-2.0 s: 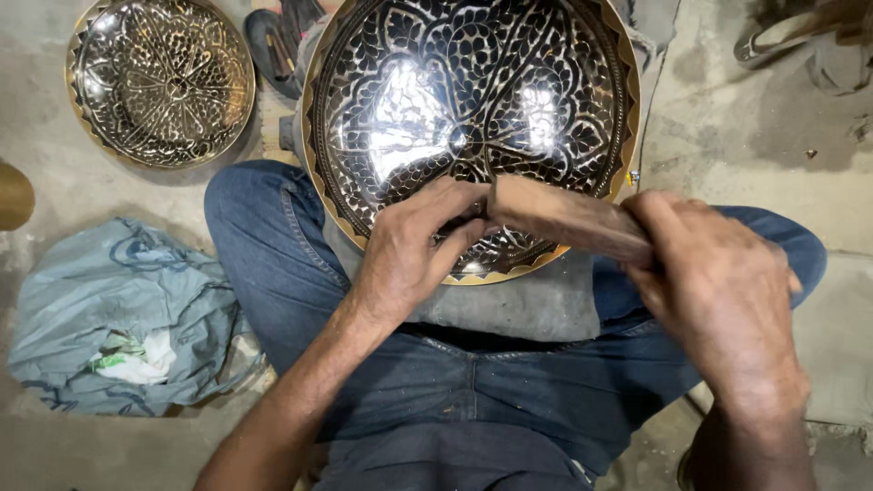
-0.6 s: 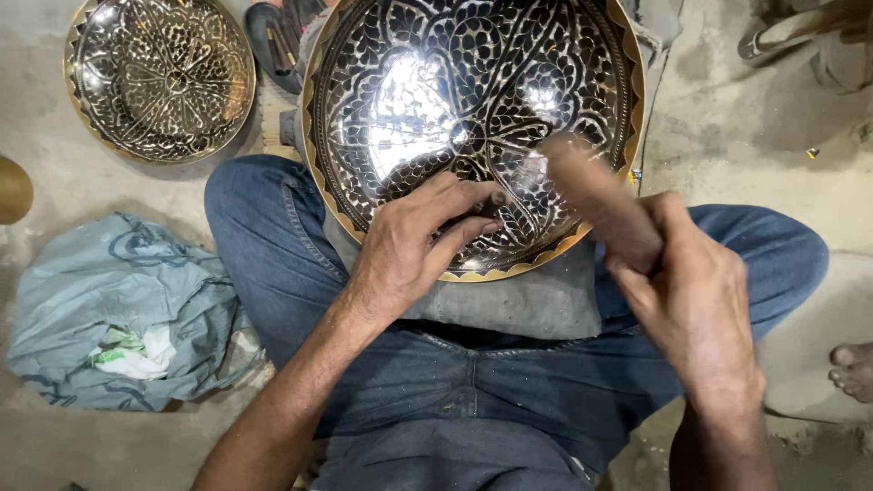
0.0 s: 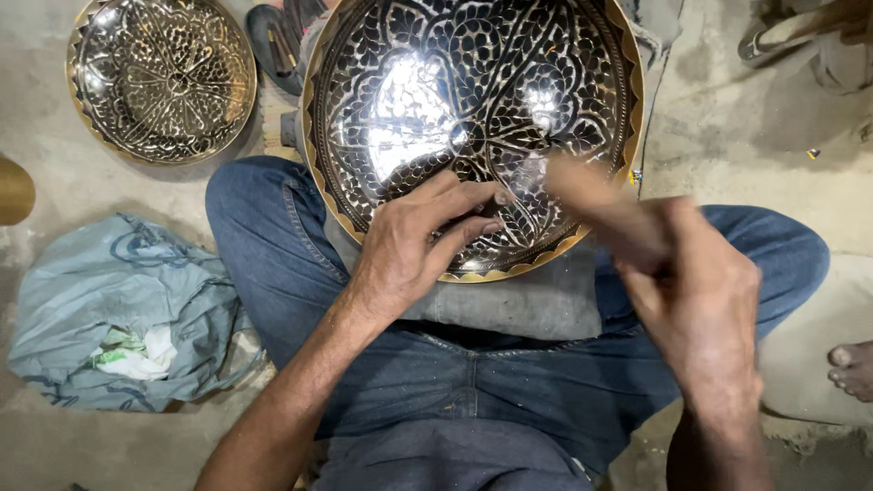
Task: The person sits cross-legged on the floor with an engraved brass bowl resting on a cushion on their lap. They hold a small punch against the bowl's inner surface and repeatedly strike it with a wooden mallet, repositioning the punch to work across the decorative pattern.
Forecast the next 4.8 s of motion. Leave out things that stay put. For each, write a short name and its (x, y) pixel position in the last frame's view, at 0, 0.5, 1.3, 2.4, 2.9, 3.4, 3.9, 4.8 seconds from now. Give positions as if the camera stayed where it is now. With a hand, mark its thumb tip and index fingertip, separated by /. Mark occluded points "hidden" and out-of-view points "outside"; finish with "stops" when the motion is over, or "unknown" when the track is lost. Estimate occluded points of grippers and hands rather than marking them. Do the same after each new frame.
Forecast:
wooden mallet: (630, 229) (607, 243) (663, 224) (616, 233) (595, 246) (610, 197) (629, 180) (623, 162)
small metal punch: (494, 203) (488, 207) (496, 200) (493, 202) (486, 211) (438, 186) (482, 194) (478, 190)
left hand: (490, 227)/(498, 193) (491, 221)/(503, 183) (491, 225)/(501, 193) (485, 226)/(499, 193) (485, 226)/(500, 188) (460, 198)/(461, 167) (489, 218)/(482, 184) (483, 210)/(478, 176)
right hand: (626, 253)/(656, 209) (629, 270)/(636, 240) (652, 236)/(665, 211) (611, 269)/(638, 224) (610, 278)/(629, 242) (581, 239)/(610, 189) (620, 228)/(655, 164) (622, 188)/(657, 154)

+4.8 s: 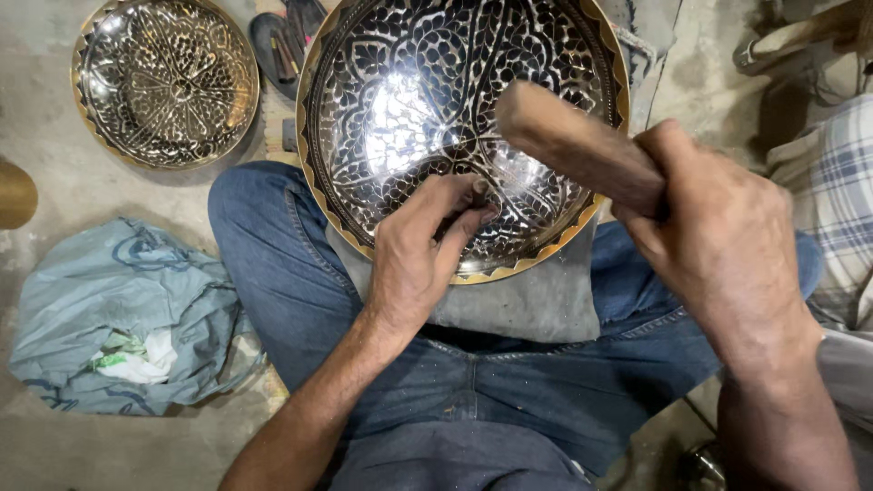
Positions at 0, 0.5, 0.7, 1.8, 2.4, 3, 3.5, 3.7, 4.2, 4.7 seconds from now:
wooden mallet: (621, 168) (628, 201) (622, 203) (622, 185) (611, 208) (603, 218) (621, 176) (624, 189) (616, 180) (614, 179)
small metal punch: (477, 195) (471, 197) (465, 201) (476, 196) (478, 200) (468, 196) (464, 194) (457, 197) stops
right hand: (620, 193)/(653, 159) (641, 208)/(650, 179) (625, 208)/(641, 177) (615, 193)/(650, 172) (616, 215)/(644, 203) (614, 248)/(638, 205) (621, 190)/(646, 156) (630, 197)/(650, 170) (624, 187)/(644, 157) (615, 199)/(638, 162)

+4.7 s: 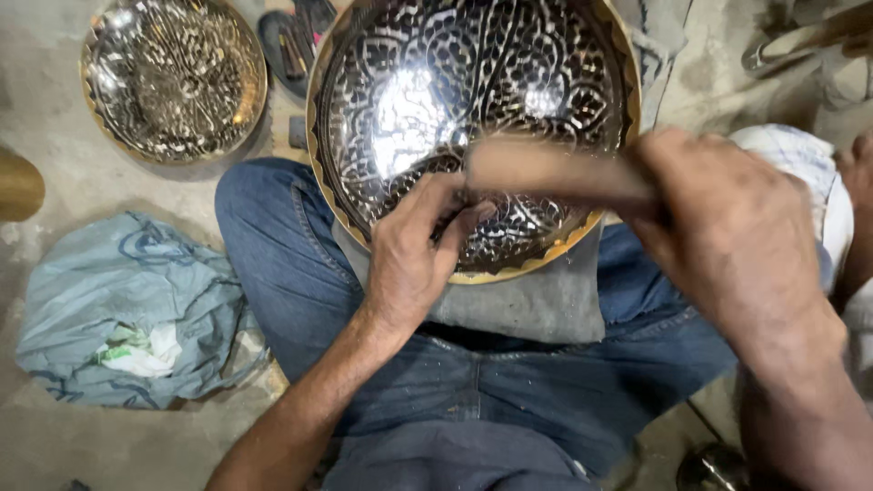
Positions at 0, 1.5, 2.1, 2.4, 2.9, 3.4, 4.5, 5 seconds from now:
wooden mallet: (621, 181) (617, 183) (618, 206) (608, 220) (612, 216) (626, 198) (631, 208) (616, 214)
small metal punch: (461, 198) (472, 194) (475, 196) (473, 201) (478, 196) stops
left hand: (481, 213)/(472, 188) (474, 214)/(471, 185) (482, 219)/(476, 183) (477, 215)/(473, 177) (482, 218)/(476, 180) (483, 218)/(484, 180) stops
right hand: (621, 202)/(646, 165) (627, 220)/(657, 184) (622, 226)/(647, 194) (629, 245)/(642, 212) (627, 238)/(652, 205) (620, 239)/(657, 201) (629, 238)/(665, 198) (630, 245)/(653, 206)

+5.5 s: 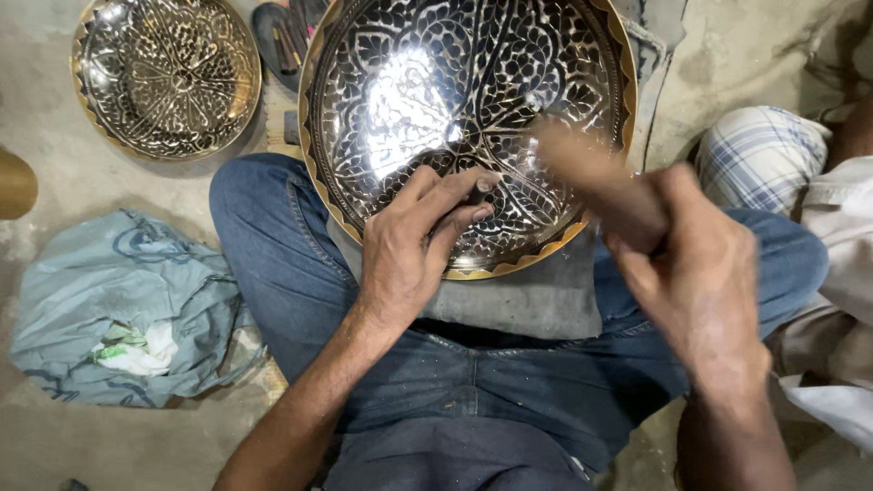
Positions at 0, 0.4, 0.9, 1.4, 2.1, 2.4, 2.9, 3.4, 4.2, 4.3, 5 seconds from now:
wooden mallet: (622, 202) (619, 207) (608, 209) (605, 220) (615, 213) (605, 215) (601, 224) (604, 212) (597, 219) (591, 234) (630, 168)
small metal punch: (480, 191) (449, 187) (470, 190) (468, 194) (474, 192) (474, 192) (471, 197) (475, 193) (478, 195) (470, 204) (476, 186)
right hand: (618, 219)/(642, 199) (620, 235)/(642, 186) (633, 226)/(649, 195) (616, 237)/(635, 208) (617, 245)/(637, 205) (616, 255)/(640, 208) (618, 251)/(631, 217) (601, 250)/(629, 201) (609, 266)/(629, 223) (613, 269)/(627, 232) (608, 206)/(653, 155)

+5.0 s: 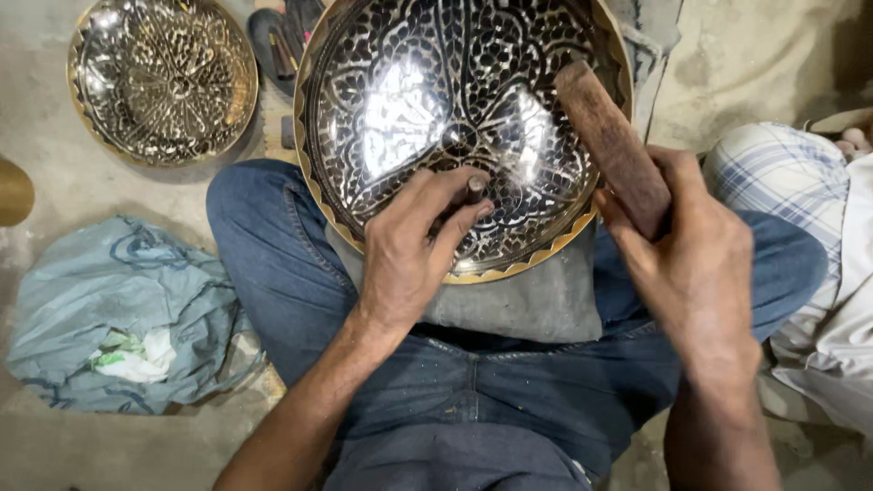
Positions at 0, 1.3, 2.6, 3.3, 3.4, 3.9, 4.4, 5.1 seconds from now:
wooden mallet: (628, 170) (627, 192) (612, 208) (614, 210) (623, 195) (615, 209) (619, 206) (612, 212)
right hand: (606, 208)/(650, 157) (631, 216)/(665, 184) (627, 229)/(644, 201) (627, 215)/(650, 189) (627, 238)/(656, 195) (625, 212)/(652, 196) (623, 242)/(653, 204) (616, 223)/(649, 203)

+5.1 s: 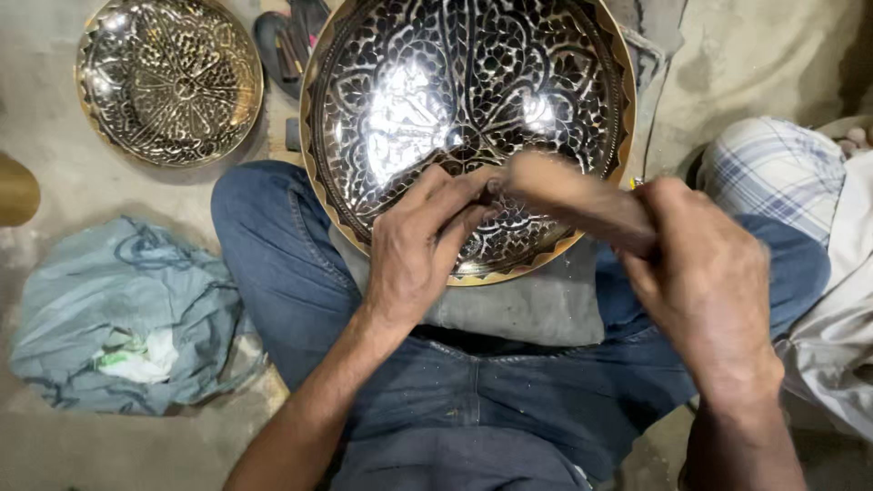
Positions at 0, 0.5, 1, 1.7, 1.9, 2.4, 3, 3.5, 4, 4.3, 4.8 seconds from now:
wooden mallet: (614, 215) (619, 213) (612, 220) (613, 203) (623, 198) (743, 147) (612, 206) (625, 195) (607, 214) (610, 206) (621, 188)
small metal punch: (490, 191) (490, 192) (480, 191) (480, 187) (479, 186) (483, 186) (478, 190) (483, 188) (477, 198) (462, 196) (392, 196)
left hand: (481, 209)/(489, 164) (482, 215)/(489, 169) (486, 210)/(481, 175) (478, 209)/(475, 170) (482, 209)/(478, 173) (485, 210)/(480, 170) (482, 208)/(480, 167) (486, 211)/(488, 172) (483, 209)/(484, 166) (469, 210)/(475, 175) (416, 198)/(404, 166)
right hand: (618, 227)/(650, 207) (630, 248)/(658, 216) (615, 242)/(630, 192) (622, 217)/(656, 202) (626, 233)/(658, 193) (636, 196)/(670, 174) (619, 214)/(650, 201) (617, 225)/(646, 193) (618, 232)/(642, 200) (616, 237)/(640, 193) (575, 222)/(609, 177)

